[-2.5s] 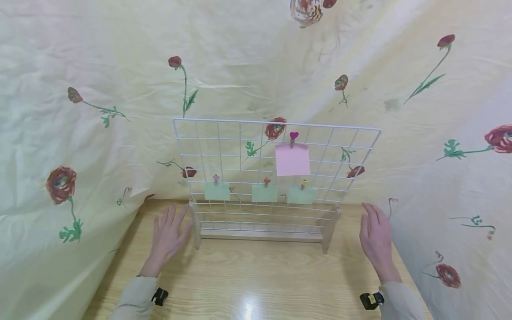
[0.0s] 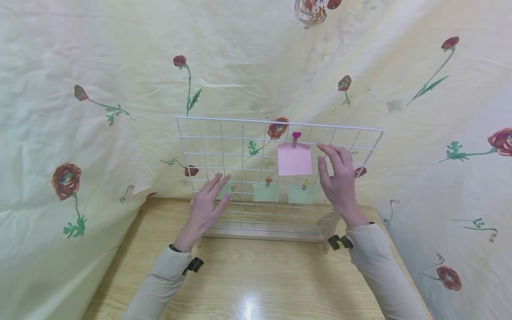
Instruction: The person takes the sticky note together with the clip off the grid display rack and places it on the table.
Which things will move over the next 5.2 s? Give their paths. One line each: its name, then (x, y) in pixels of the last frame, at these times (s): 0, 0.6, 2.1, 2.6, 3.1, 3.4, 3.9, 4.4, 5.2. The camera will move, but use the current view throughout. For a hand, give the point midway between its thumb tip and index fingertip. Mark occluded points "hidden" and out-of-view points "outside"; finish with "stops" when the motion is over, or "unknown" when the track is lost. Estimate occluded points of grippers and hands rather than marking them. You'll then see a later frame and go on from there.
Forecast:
pink sticky note: (294, 160) (294, 160) (294, 160) (293, 159) (292, 156) (292, 156) (292, 161) (289, 165) (271, 166)
left hand: (239, 184) (251, 177) (288, 150) (289, 147) (289, 144) (289, 145) (287, 146) (284, 151) (269, 151)
right hand: (328, 151) (314, 139) (305, 134) (304, 135) (304, 137) (305, 138) (308, 137) (311, 135) (308, 144)

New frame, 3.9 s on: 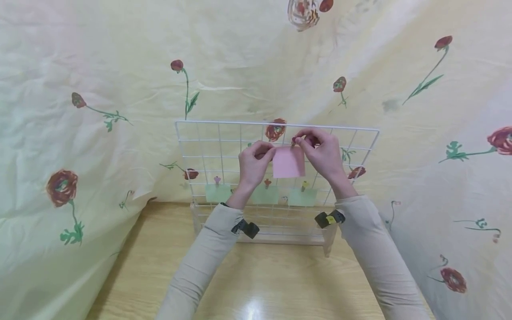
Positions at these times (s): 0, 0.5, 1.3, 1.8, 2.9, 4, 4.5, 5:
pink sticky note: (289, 163) (286, 166) (268, 167) (261, 171) (242, 192) (216, 210) (208, 220) (201, 227)
magenta heart clip: (294, 141) (295, 141) (292, 147) (291, 157) (305, 190) (321, 207) (324, 214) (326, 222)
left hand: (284, 148) (280, 153) (266, 153) (258, 157) (240, 177) (215, 196) (207, 206) (200, 213)
right hand: (305, 138) (307, 136) (305, 145) (302, 157) (316, 190) (331, 206) (335, 212) (334, 221)

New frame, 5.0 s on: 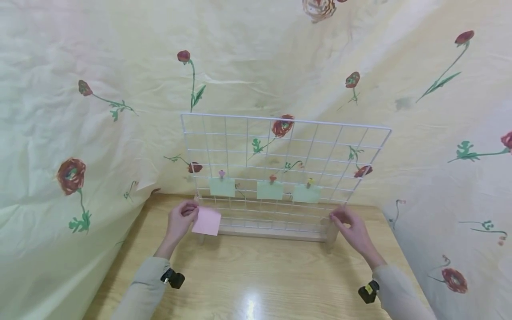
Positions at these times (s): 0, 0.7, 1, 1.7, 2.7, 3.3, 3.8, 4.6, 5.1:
pink sticky note: (207, 221) (197, 233) (193, 246) (186, 258) (192, 268) stops
magenta heart clip: (331, 217) (332, 226) (330, 231) (329, 241) (328, 249) (329, 254) (329, 257) stops
left hand: (206, 208) (197, 219) (194, 231) (187, 243) (189, 251) (189, 249) (193, 243) (202, 236) (209, 236)
right hand: (340, 216) (341, 226) (339, 231) (339, 241) (337, 249) (338, 253) (340, 255) (349, 240) (352, 228)

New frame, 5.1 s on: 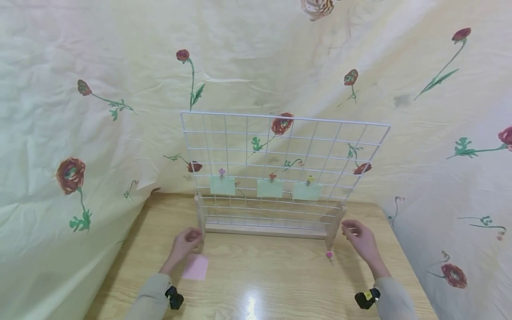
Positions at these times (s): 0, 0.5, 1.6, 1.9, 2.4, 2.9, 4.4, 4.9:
left hand: (210, 236) (217, 233) (247, 224) (255, 223) (264, 219) (268, 210) (300, 190) (304, 188)
right hand: (351, 225) (344, 215) (336, 188) (331, 183) (319, 179) stops

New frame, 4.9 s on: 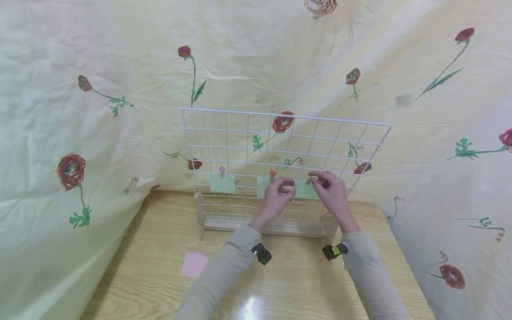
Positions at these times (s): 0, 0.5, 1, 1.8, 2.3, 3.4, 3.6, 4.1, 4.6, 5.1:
light green sticky note: (306, 190) (306, 190) (306, 191) (307, 196) (305, 200) (287, 209) (284, 211) (272, 222) (264, 227) (253, 230)
yellow heart clip: (310, 180) (310, 180) (309, 180) (311, 181) (314, 180) (318, 187) (319, 188) (323, 198) (325, 206) (329, 215)
left hand: (304, 187) (305, 185) (305, 184) (304, 188) (301, 190) (285, 198) (282, 200) (272, 209) (266, 215) (254, 217)
right hand: (319, 177) (319, 178) (319, 179) (322, 178) (324, 178) (330, 187) (332, 189) (334, 197) (335, 205) (339, 214)

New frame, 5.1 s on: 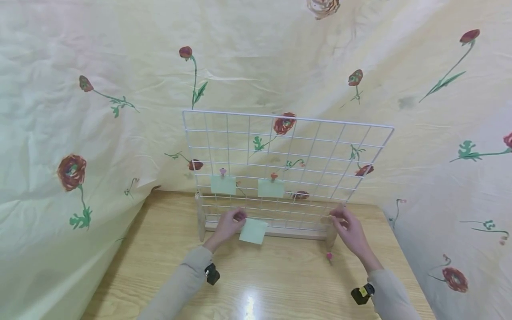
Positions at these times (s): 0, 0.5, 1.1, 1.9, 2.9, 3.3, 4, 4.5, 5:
light green sticky note: (254, 231) (243, 233) (233, 236) (225, 243) (220, 246) stops
yellow heart clip: (330, 217) (335, 226) (338, 238) (336, 250) (336, 256) stops
left hand: (255, 219) (244, 221) (234, 225) (226, 231) (223, 235) (221, 234) (220, 235) (222, 234) (227, 231)
right hand: (340, 216) (345, 225) (347, 236) (346, 248) (346, 255) (346, 254) (347, 252) (350, 250) (347, 240)

